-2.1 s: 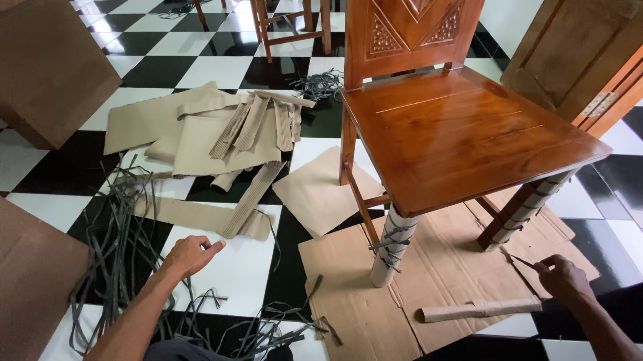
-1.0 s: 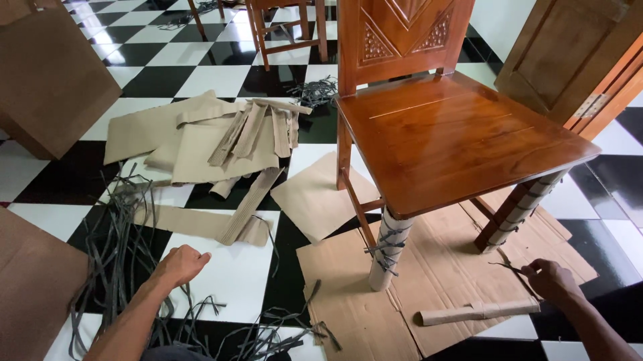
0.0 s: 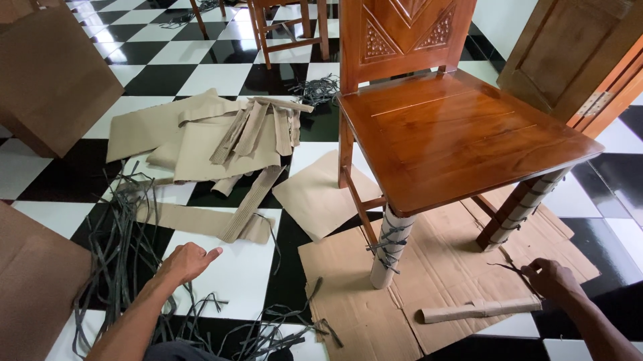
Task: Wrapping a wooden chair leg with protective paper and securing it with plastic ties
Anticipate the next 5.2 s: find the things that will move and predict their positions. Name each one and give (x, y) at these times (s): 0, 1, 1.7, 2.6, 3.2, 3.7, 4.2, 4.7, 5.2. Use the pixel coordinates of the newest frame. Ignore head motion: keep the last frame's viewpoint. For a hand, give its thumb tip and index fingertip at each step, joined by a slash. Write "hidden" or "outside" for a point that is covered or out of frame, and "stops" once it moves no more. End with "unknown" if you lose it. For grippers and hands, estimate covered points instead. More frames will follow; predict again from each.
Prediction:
black plastic tie: (512, 268) (513, 269) (504, 271) (432, 272) (378, 251) (373, 244) (379, 255) (376, 260) (377, 265)
left hand: (219, 249)/(196, 270) (209, 247)/(194, 271) (209, 250)/(195, 271) (349, 240)/(375, 215) (356, 238)/(356, 247) (346, 246)/(341, 253) (360, 275)/(361, 277) (359, 281)/(361, 280) (368, 288)/(369, 289)
right hand: (524, 268)/(527, 276) (525, 271)/(527, 277) (524, 274)/(527, 282) (418, 242)/(419, 226) (407, 261)/(409, 255) (410, 253)/(408, 255) (403, 284)/(403, 285) (381, 287)/(383, 280) (378, 275)/(378, 273)

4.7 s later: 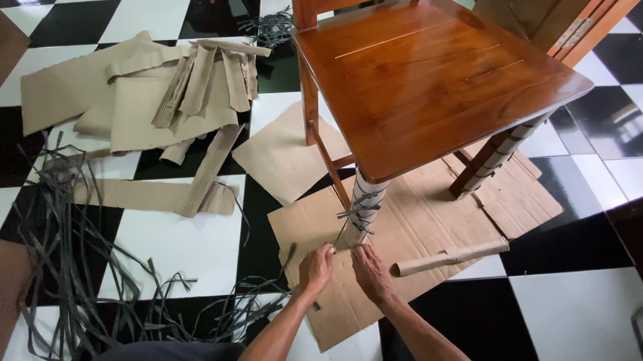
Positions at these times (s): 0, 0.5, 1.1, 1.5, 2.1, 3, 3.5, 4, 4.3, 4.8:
black plastic tie: (346, 231) (347, 235) (352, 240) (357, 245) (356, 242) (360, 230) (360, 233) stops
left hand: (330, 253)/(332, 252) (340, 260)/(341, 260) (341, 250)/(347, 239) (346, 249)/(349, 244) (355, 248)/(357, 253) (334, 226)/(341, 226) (333, 226)/(341, 229) (332, 225)/(337, 227) (340, 231)/(341, 232) (353, 238)/(344, 239)
right hand: (352, 258)/(354, 251) (349, 247)/(349, 244) (352, 255)/(348, 249) (358, 258)/(356, 255) (358, 259)/(358, 254) (390, 242)/(384, 242) (377, 244)/(379, 244) (373, 241)/(367, 244) stops

